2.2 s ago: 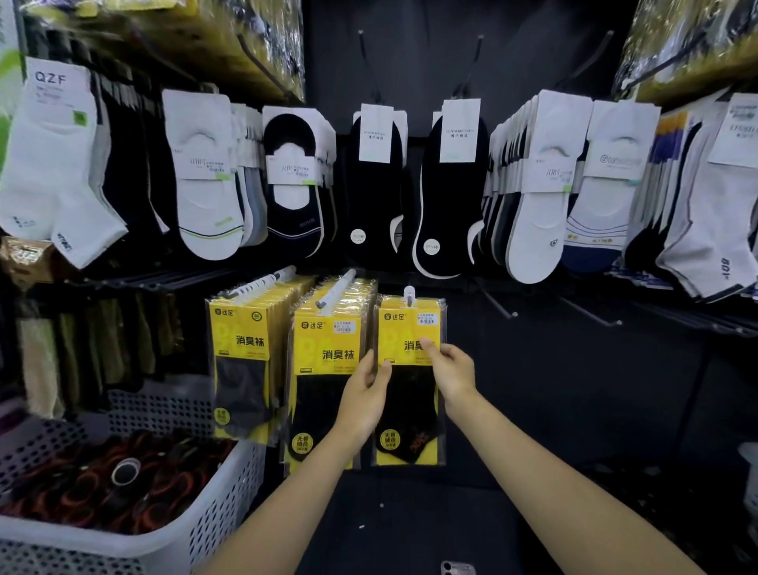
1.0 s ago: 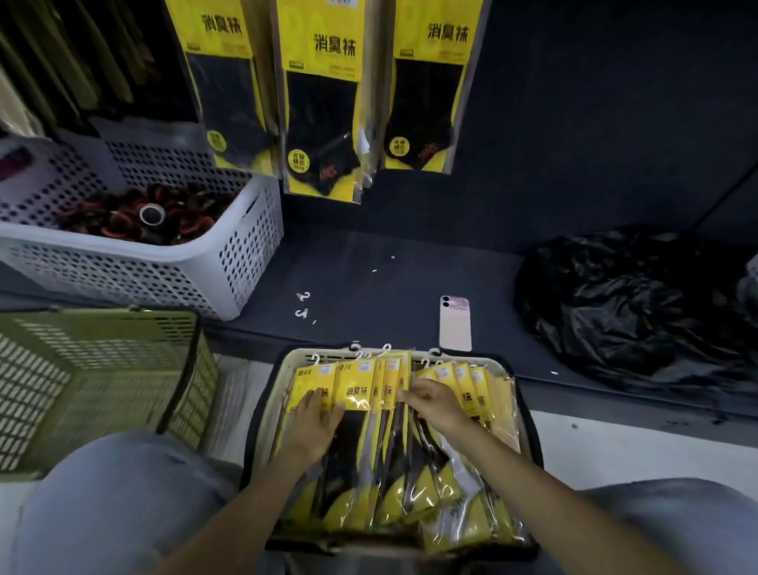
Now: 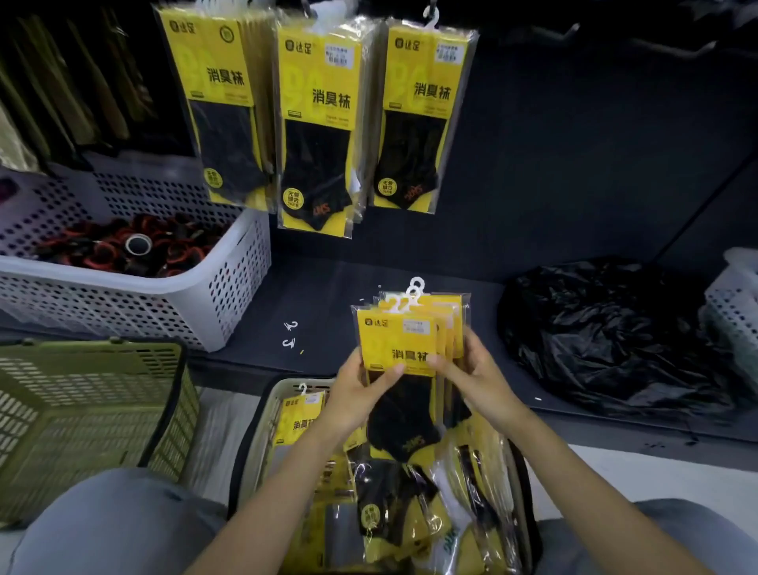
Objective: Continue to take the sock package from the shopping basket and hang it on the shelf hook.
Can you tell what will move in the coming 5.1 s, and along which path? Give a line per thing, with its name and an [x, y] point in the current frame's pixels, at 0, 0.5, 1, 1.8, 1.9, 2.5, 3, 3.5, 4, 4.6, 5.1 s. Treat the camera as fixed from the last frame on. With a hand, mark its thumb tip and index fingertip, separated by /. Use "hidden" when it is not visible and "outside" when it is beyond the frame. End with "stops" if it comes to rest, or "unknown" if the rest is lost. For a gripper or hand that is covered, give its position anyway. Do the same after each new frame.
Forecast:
yellow pack of black socks, yellow logo: [400, 385] [418, 371] [410, 209] [432, 157] [434, 153] [419, 118] [446, 48] [446, 48] hidden hidden hidden
yellow pack of grey socks: hidden hidden [349, 155] [298, 143] [293, 141] [327, 144] [363, 182] [429, 171] [413, 145] [424, 105] [424, 105]
yellow pack of black socks, yellow logo: hidden hidden hidden hidden hidden hidden [309, 57] [312, 163] [301, 158] [334, 171] [406, 192]
left hand: [405, 367]/[393, 346] [413, 333]/[411, 326] [397, 160]/[374, 143] [262, 33]/[263, 70] [259, 33]/[265, 52] [295, 38]/[306, 62] [360, 79]/[348, 87] [275, 55]/[281, 64] [270, 57]/[262, 66] [319, 69]/[314, 69] [315, 60]/[320, 67]
right hand: [427, 358]/[432, 327] [438, 325]/[433, 307] [439, 159]/[454, 141] [469, 91]/[469, 80] [464, 86]/[464, 78] [454, 112]/[467, 115] [391, 106]/[393, 97] [467, 92]/[461, 90] [440, 86]/[444, 90] [413, 97]/[413, 104] [442, 115]/[438, 116]

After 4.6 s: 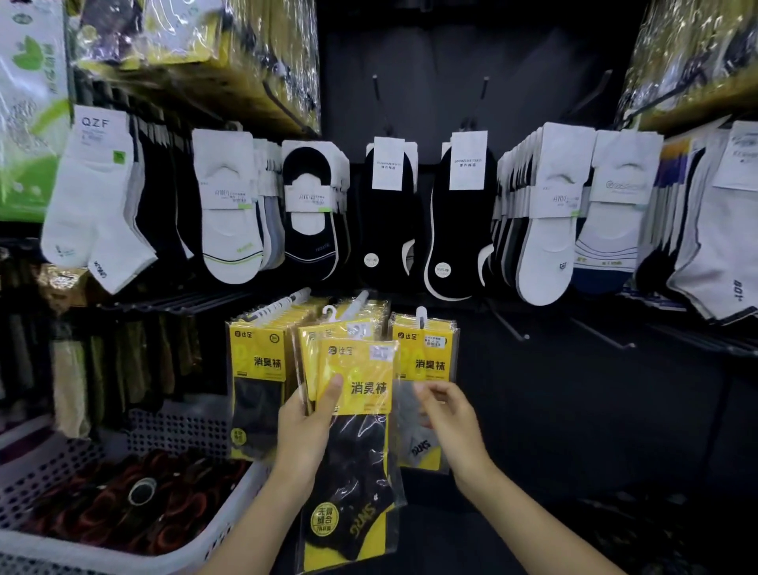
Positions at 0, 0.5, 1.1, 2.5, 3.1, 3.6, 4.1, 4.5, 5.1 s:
yellow pack of black socks, yellow logo: [352, 456] [416, 467] [427, 418] hidden hidden hidden hidden hidden hidden
yellow pack of black socks, red logo: hidden [353, 428] [325, 426] [429, 421] [424, 368] [420, 343] stops
left hand: [342, 376]/[339, 375] [340, 371]/[343, 374] [298, 363]/[296, 362] [406, 380]/[390, 360] [413, 339]/[393, 327] [419, 449]/[404, 427] outside outside outside
right hand: [415, 385]/[416, 386] [440, 399]/[437, 397] [441, 361]/[439, 363] [441, 368]/[437, 370] [432, 336]/[436, 342] [465, 450]/[465, 436] outside outside outside

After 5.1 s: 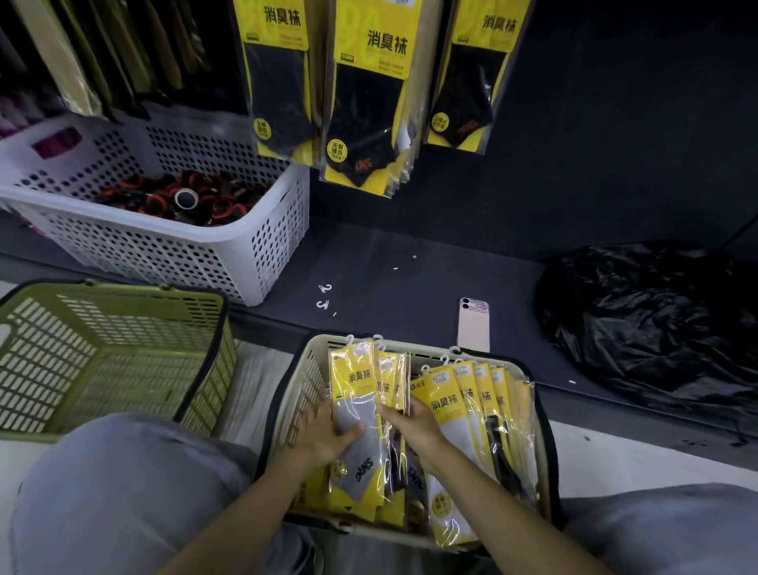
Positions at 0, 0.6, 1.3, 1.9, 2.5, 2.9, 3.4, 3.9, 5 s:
yellow pack of grey socks: [358, 427] [403, 398] [481, 175] [518, 82] [502, 64] outside outside outside hidden
yellow pack of black socks, yellow logo: [388, 433] hidden hidden [399, 102] [358, 53] [387, 82] [459, 122] [488, 100] outside
yellow pack of plain black socks: hidden hidden hidden hidden hidden hidden [389, 56] [352, 52] [496, 120]
left hand: [367, 423]/[332, 396] [384, 374]/[386, 351] [451, 157]/[456, 139] [380, 36]/[384, 75] outside/[322, 22] [362, 3]/[362, 42] outside/[381, 64] outside/[317, 16] [478, 62]/[476, 43]
right hand: [377, 402]/[384, 397] [408, 371]/[410, 352] [506, 152]/[529, 145] [538, 52]/[533, 51] [516, 33]/[512, 44] [513, 50]/[503, 56] [508, 37]/[494, 28] [522, 18]/[510, 22] [539, 57]/[526, 58]

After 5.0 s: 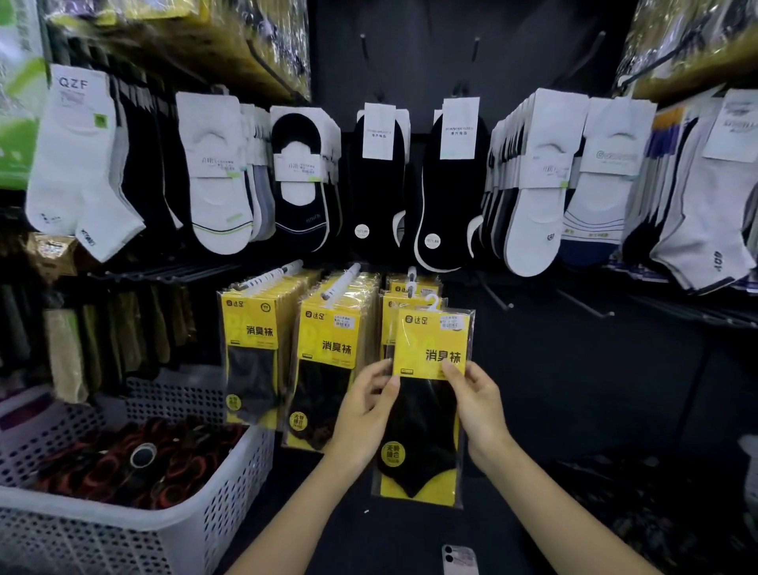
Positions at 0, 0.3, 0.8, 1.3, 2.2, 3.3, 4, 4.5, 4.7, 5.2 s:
yellow pack of plain black socks: [424, 407] [421, 389] [412, 369] [409, 346] [409, 346] [409, 346] [409, 346] hidden hidden hidden
yellow pack of white socks, green logo: hidden hidden hidden outside outside [397, 499] [418, 404] [408, 363] [413, 350] [416, 324]
yellow pack of plain white socks: hidden hidden hidden hidden hidden hidden [319, 414] [312, 360] [321, 356] [363, 375]
left hand: [399, 379]/[398, 358] [390, 371]/[380, 350] [393, 372]/[376, 352] outside outside [387, 464]/[374, 450] [310, 356]/[320, 353] [305, 334]/[313, 324] [313, 338]/[322, 325] [351, 351]/[349, 334]
right hand: [444, 362]/[437, 359] [429, 343]/[424, 344] [430, 360]/[433, 367] outside outside [423, 454]/[437, 428] [446, 350]/[446, 346] [428, 325]/[432, 332] [445, 330]/[450, 338] [394, 344]/[393, 338]

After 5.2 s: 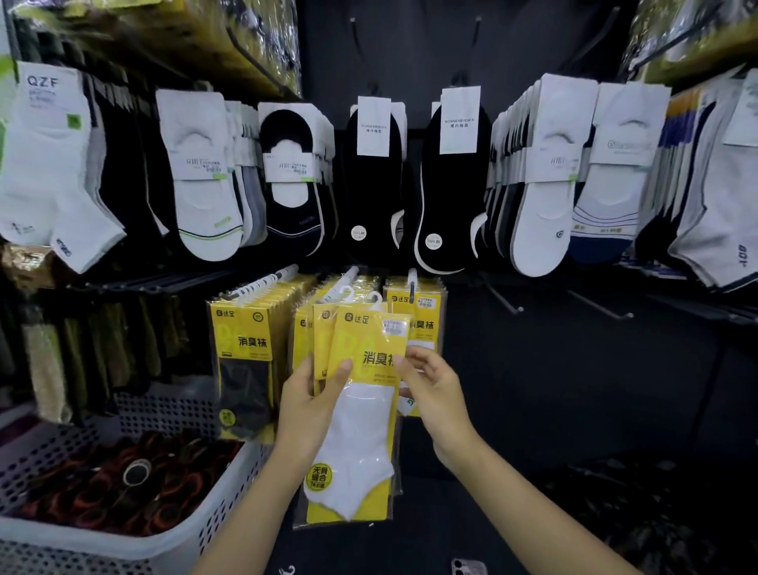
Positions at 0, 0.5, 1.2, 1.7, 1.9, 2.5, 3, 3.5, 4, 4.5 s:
yellow pack of plain white socks: [358, 417] [411, 419] [409, 360] [419, 324] [419, 324] hidden hidden hidden hidden hidden
yellow pack of black socks, red logo: [323, 344] [335, 404] [325, 401] [362, 409] [392, 419] [422, 397] [416, 363] [411, 339] stops
left hand: [349, 363]/[347, 344] [323, 350]/[335, 345] [311, 345]/[322, 341] [351, 353]/[361, 345] [385, 364]/[394, 357] [377, 361]/[380, 348] [401, 345]/[380, 332] [432, 556]/[413, 527] outside outside
right hand: [395, 354]/[394, 347] [444, 347]/[443, 342] [435, 326]/[443, 330] [411, 344]/[408, 344] [420, 361]/[411, 356] [432, 336]/[429, 339] [437, 348]/[442, 355] [486, 570]/[488, 573] outside outside

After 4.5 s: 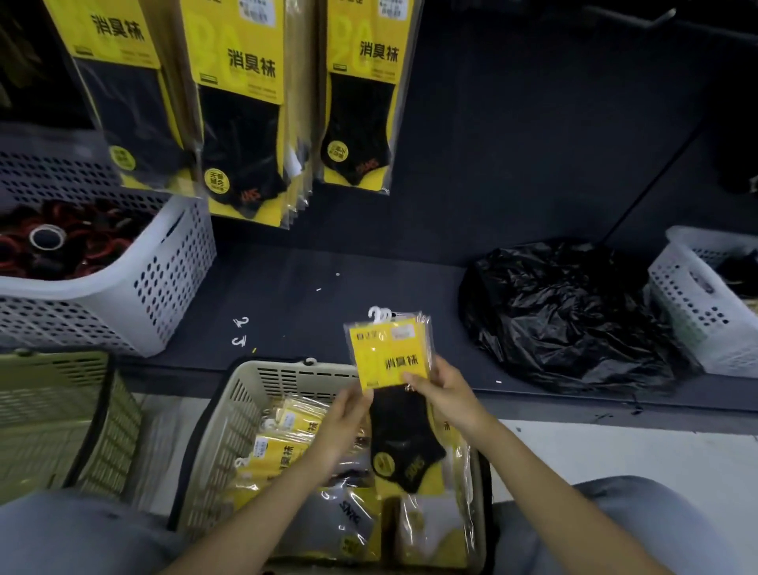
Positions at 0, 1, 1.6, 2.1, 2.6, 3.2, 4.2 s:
yellow pack of black socks, yellow logo: [399, 409] [343, 296] [329, 238] [321, 206] [311, 209] [384, 106] outside
yellow pack of white socks, green logo: hidden hidden [259, 222] [252, 184] [242, 175] [182, 97] [297, 156]
left hand: [373, 391]/[376, 385] [334, 278]/[327, 264] [293, 201]/[293, 171] [291, 176]/[290, 138] [271, 154]/[270, 127] outside [301, 74]/[283, 59]
right hand: [402, 374]/[402, 360] [371, 270]/[385, 250] [402, 142]/[408, 121] [386, 42]/[378, 57] [406, 48]/[391, 75] outside/[402, 2] [330, 53]/[328, 42]

